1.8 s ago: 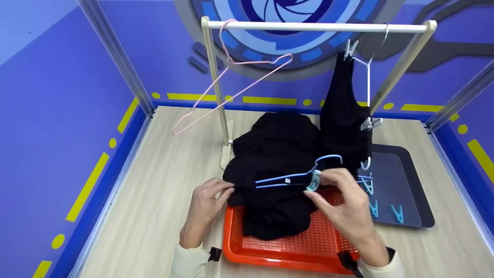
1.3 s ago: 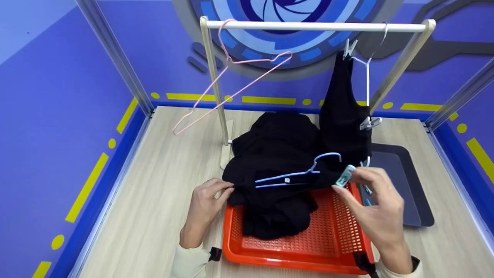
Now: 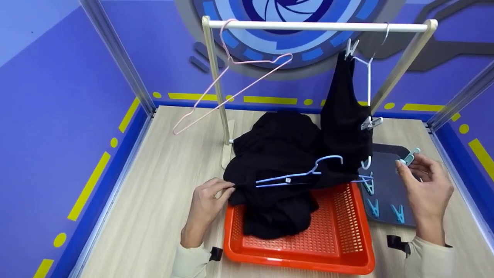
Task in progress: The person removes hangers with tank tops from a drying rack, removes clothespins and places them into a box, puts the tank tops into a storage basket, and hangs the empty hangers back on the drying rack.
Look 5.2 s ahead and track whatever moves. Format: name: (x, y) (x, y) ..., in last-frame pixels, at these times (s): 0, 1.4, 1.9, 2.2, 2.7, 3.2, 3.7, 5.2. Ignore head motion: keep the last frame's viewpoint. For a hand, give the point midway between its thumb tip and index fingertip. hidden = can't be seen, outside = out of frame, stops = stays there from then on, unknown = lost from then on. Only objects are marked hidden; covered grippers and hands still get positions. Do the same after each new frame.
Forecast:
pale teal clothespin: (410, 158) (396, 177) (393, 184) (393, 184) (394, 184) (393, 187) (392, 191) (392, 191)
right hand: (407, 163) (396, 180) (396, 187) (395, 187) (395, 186) (389, 178) (371, 185) (326, 181)

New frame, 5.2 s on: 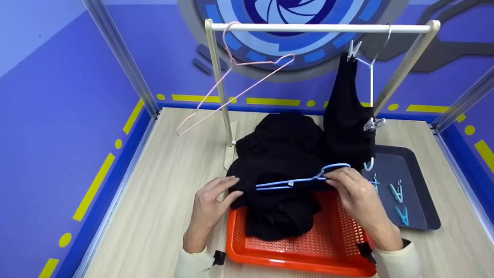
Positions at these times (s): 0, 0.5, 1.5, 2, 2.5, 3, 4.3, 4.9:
light blue hanger: (310, 181) (310, 184) (331, 179) (327, 181) (311, 187) (296, 195) (261, 185) (239, 162)
left hand: (243, 189) (250, 192) (237, 185) (245, 191) (247, 191) (259, 196) (219, 190) (205, 187)
right hand: (329, 182) (329, 185) (351, 181) (348, 184) (332, 192) (314, 198) (353, 191) (343, 200)

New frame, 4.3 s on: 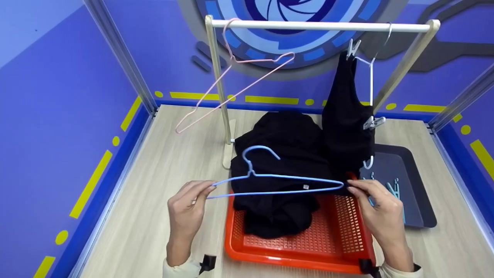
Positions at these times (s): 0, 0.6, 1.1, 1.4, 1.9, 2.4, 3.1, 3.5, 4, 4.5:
light blue hanger: (261, 182) (238, 159) (234, 153) (236, 153) (234, 153) (235, 151) (236, 151) (236, 153) (240, 151) (241, 153)
left hand: (218, 187) (204, 185) (211, 185) (216, 186) (218, 187) (218, 187) (219, 186) (221, 186) (227, 187) (231, 188)
right hand: (351, 189) (341, 198) (329, 202) (320, 199) (273, 176) (270, 164) (281, 155) (291, 162) (284, 188) (279, 150)

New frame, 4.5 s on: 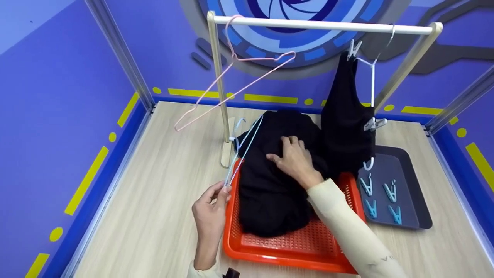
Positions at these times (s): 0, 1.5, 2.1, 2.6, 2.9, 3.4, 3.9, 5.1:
black tank top: (276, 177) (274, 179) (273, 187) (272, 187) (273, 187) (275, 190) (274, 186) (278, 193)
right hand: (278, 149) (283, 192) (273, 166) (275, 167) (282, 162) (290, 181) (273, 204) (289, 206)

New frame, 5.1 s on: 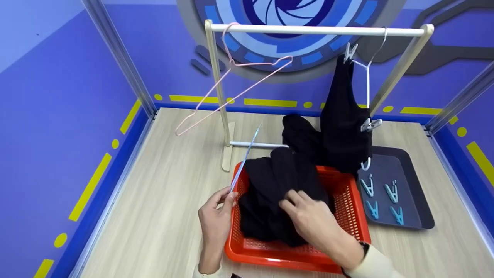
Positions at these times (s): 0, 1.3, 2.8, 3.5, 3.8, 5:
light blue hanger: (245, 158) (246, 156) (249, 155) (250, 155) (252, 154) (253, 129)
black tank top: (278, 195) (277, 209) (283, 213) stops
left hand: (236, 193) (235, 193) (236, 192) (236, 192) (236, 192) (232, 164)
right hand: (289, 208) (274, 190) (317, 201) (357, 200) (359, 202) (361, 203)

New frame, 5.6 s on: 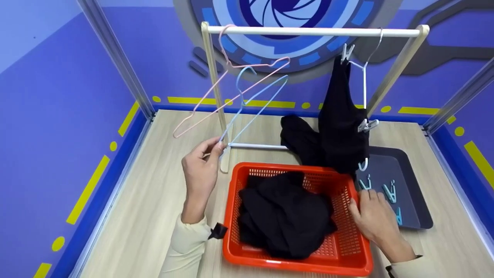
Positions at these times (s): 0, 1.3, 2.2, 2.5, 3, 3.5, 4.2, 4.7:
light blue hanger: (248, 109) (245, 76) (251, 86) (248, 85) (246, 85) stops
left hand: (225, 144) (226, 107) (229, 108) (229, 108) (231, 107) (229, 105) (217, 102) (289, 117)

